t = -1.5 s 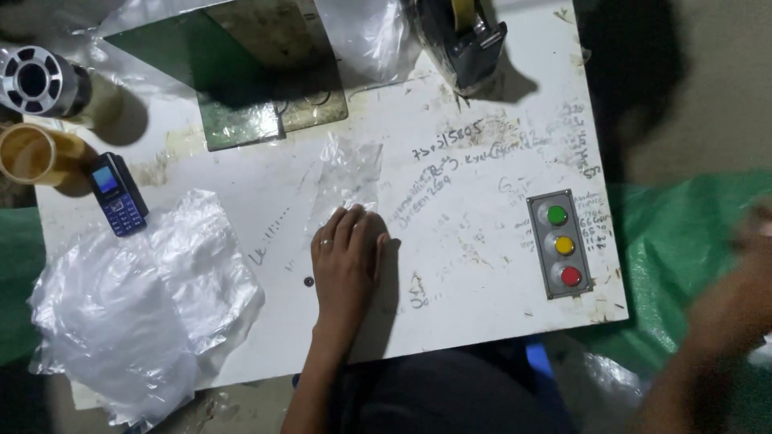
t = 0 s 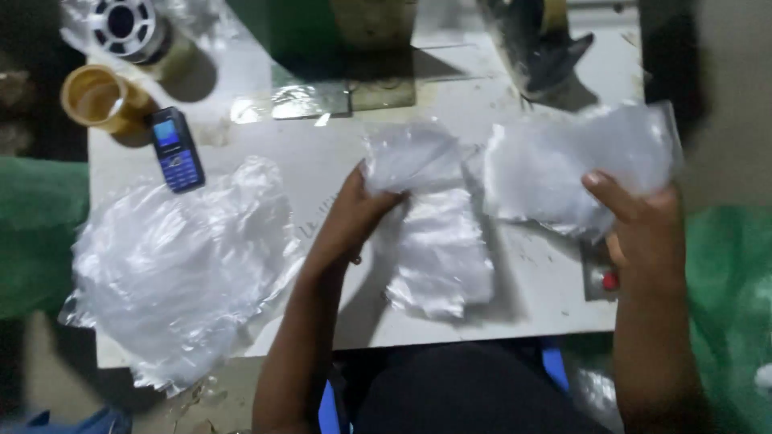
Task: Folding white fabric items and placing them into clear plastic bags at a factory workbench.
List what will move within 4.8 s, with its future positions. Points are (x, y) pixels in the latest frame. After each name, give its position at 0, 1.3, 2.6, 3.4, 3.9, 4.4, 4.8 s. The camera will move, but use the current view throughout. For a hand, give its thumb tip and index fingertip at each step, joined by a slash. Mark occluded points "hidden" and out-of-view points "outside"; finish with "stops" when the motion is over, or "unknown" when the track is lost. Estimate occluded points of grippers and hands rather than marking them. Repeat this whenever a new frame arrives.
white translucent sheet stack: (577, 166) (432, 321) (404, 306) (392, 308) (379, 269) (379, 305) (403, 337)
white translucent sheet stack: (428, 217) (413, 194) stops
clear plastic bag: hidden hidden (350, 279) (342, 269) (379, 269) (378, 300) (403, 335)
left hand: (402, 190)/(394, 163) (429, 326)/(427, 326) (382, 286)/(376, 295) (355, 292)/(353, 291) (383, 296)/(375, 286) (364, 284)/(356, 264) (390, 318)/(376, 304)
right hand: (589, 176)/(609, 159) (436, 343)/(433, 307) (417, 316)/(416, 286) (387, 334)/(377, 288) (413, 269)/(412, 251) (386, 315)/(366, 296) (399, 319)/(392, 289)

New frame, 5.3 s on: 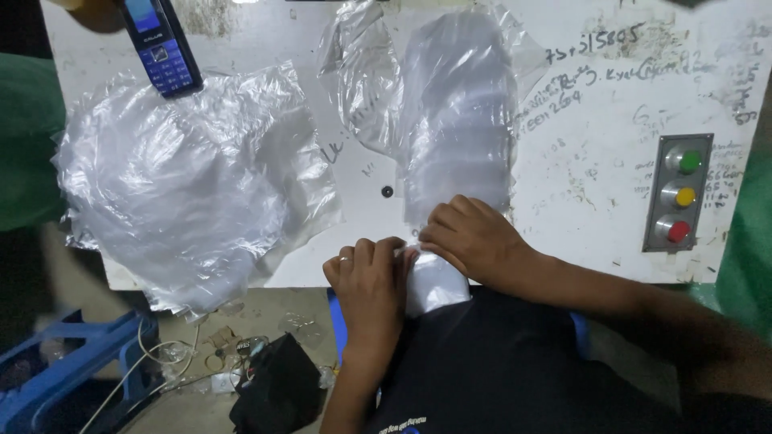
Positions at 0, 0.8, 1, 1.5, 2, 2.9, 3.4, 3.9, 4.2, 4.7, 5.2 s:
white translucent sheet stack: (434, 280) (412, 236) (425, 230) (444, 230) (632, 110) stops
white translucent sheet stack: (458, 115) (458, 115) (458, 115) (458, 115) (458, 115) (473, 269) (458, 233) (512, 203) (528, 209) (527, 209) (459, 237)
clear plastic bag: (434, 277) (412, 236) (425, 230) (444, 230) (632, 110) stops
clear plastic bag: hidden hidden hidden hidden hidden hidden hidden hidden (290, 143) (342, 125) (433, 193)
left hand: (413, 252)/(397, 250) (429, 268)/(427, 274) (450, 264)/(449, 271) (460, 254)/(456, 256) (452, 153)/(431, 135) (440, 288)/(422, 318) (460, 247)/(453, 233) (299, 180)/(285, 189) (322, 186)/(298, 192) (335, 179)/(330, 181) (418, 212)/(429, 225)
right hand: (422, 247)/(422, 234) outside outside/(711, 22) (469, 246)/(484, 234) (595, 176)/(619, 142) (529, 259)/(520, 224) (468, 266)/(485, 212) (503, 200)/(513, 185) (524, 203)/(532, 187) (529, 206)/(536, 195) (474, 240)/(469, 216)

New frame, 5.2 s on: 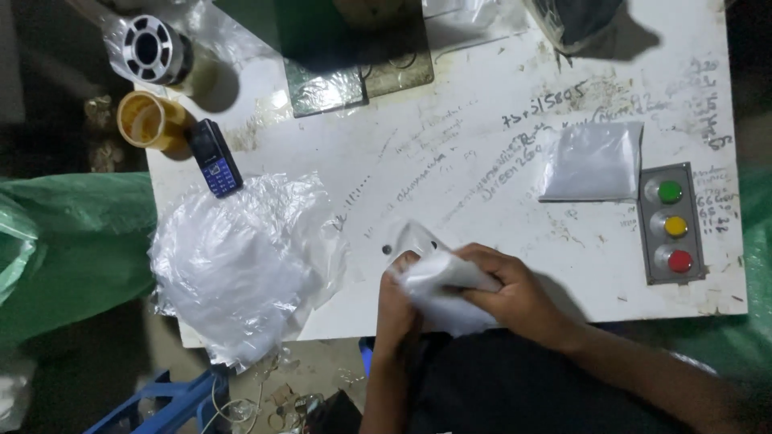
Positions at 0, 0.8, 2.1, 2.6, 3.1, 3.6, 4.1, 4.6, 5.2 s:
white translucent sheet stack: (446, 287) (449, 276) (442, 262) (460, 280) (444, 284) (452, 307) (421, 282) (423, 266) (456, 245)
clear plastic bag: (416, 251) (428, 267) (443, 258) (461, 279) (445, 283) (456, 310) (422, 284) (425, 264) (453, 247)
left hand: (403, 268)/(417, 278) (456, 257)/(444, 265) (434, 252)/(419, 238) (447, 267)/(440, 262) (429, 268)/(429, 263) (440, 281)/(430, 274) (416, 296)/(408, 305) (441, 289)/(429, 295) (478, 267)/(476, 276)
right hand: (456, 289)/(450, 268) (456, 266)/(456, 232) (455, 227)/(444, 217) (463, 294)/(457, 240) (459, 306)/(451, 267) (454, 281)/(455, 271) (501, 178)/(500, 166) (617, 15)/(633, 11) (488, 255)/(491, 271)

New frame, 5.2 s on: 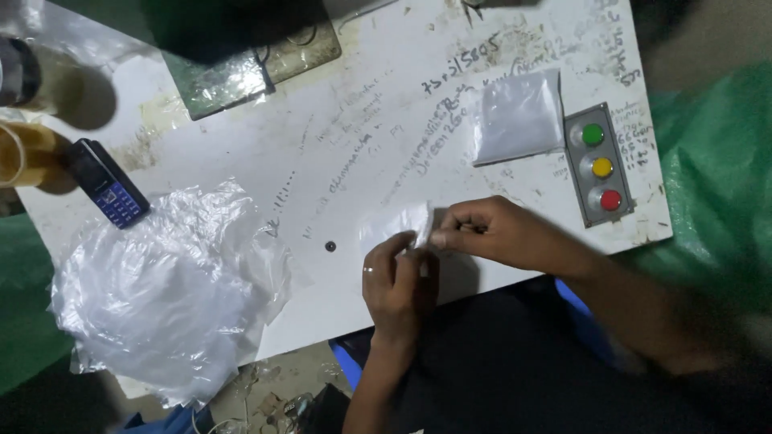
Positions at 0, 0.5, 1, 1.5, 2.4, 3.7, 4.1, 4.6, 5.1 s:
white translucent sheet stack: (519, 117) (519, 117) (534, 180) hidden hidden hidden hidden hidden hidden
white translucent sheet stack: (401, 231) (503, 172) (513, 143) hidden hidden hidden hidden hidden hidden
clear plastic bag: (519, 117) (519, 117) (534, 180) hidden hidden hidden hidden hidden hidden
clear plastic bag: (401, 231) (503, 172) (513, 143) hidden hidden hidden hidden hidden hidden
left hand: (430, 247)/(429, 257) (416, 244)/(407, 235) (417, 247)/(412, 241) (411, 245)/(407, 242) (340, 111)/(339, 116) (352, 120)/(353, 127) (354, 117)/(353, 125) (356, 117)/(352, 124) (342, 116)/(335, 114)
right hand: (437, 233)/(444, 249) (519, 181)/(516, 166) (517, 162)/(523, 140) outside (365, 154)/(358, 139) (367, 161)/(364, 148) (365, 158)/(364, 146) (369, 157)/(361, 145) (365, 158)/(355, 146)

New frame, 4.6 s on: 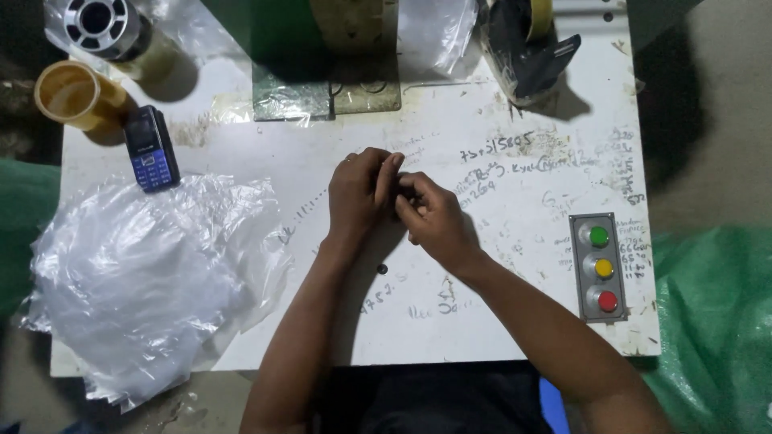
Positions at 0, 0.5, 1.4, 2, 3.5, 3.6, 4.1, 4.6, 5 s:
white translucent sheet stack: hidden hidden hidden hidden (523, 152) (543, 172) (473, 332) (431, 395) (421, 352)
white translucent sheet stack: hidden hidden hidden hidden (315, 118) (407, 231) (394, 236) stops
left hand: (400, 158)/(391, 165) (384, 157)/(378, 153) (383, 154)/(377, 153) (383, 153)/(376, 151) (307, 130)/(289, 115) (378, 196)/(368, 173) (426, 337)/(388, 291) (405, 400)/(396, 400) (410, 379)/(412, 364)
right hand: (400, 196)/(395, 184) (397, 195)/(391, 183) (396, 195)/(389, 184) (396, 194)/(389, 183) (546, 152)/(591, 138) (561, 171)/(595, 149) (557, 421)/(546, 406) outside/(443, 393) (429, 395)/(440, 337)

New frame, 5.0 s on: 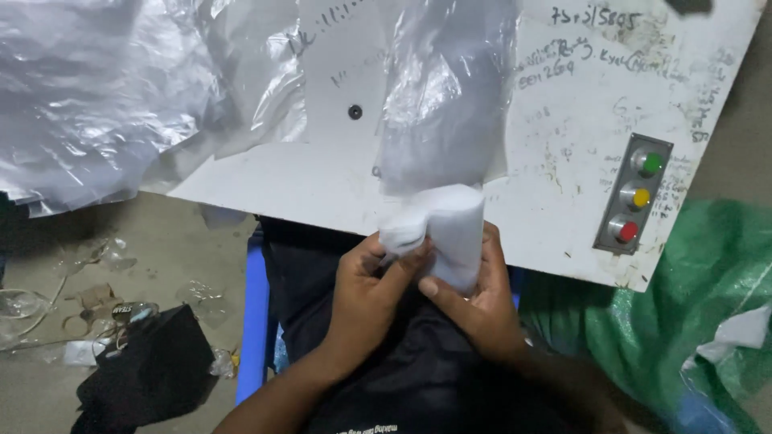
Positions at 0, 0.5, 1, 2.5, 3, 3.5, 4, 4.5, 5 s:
white translucent sheet stack: (440, 231) (498, 218) (501, 219) (429, 250) (422, 229) (388, 218) (345, 205) (304, 183) (322, 180)
clear plastic bag: hidden (255, 64) (337, 86) (266, 185) (357, 208) (337, 207) (315, 205) (317, 181) (317, 158)
left hand: (430, 254)/(431, 239) (285, 119)/(253, 105) (328, 155)/(322, 153) (277, 220)/(263, 221) (327, 173)/(345, 198) (375, 209)/(368, 225) (386, 210)/(373, 200) (372, 196)/(361, 180) (311, 153)/(296, 129)
right hand: (435, 278)/(455, 224) (477, 237)/(491, 200) (489, 226)/(507, 197) (418, 268)/(423, 218) (417, 241)/(425, 218) (406, 274)/(376, 220) (391, 233)/(380, 196) (368, 156)/(361, 167) (337, 156)/(326, 122)

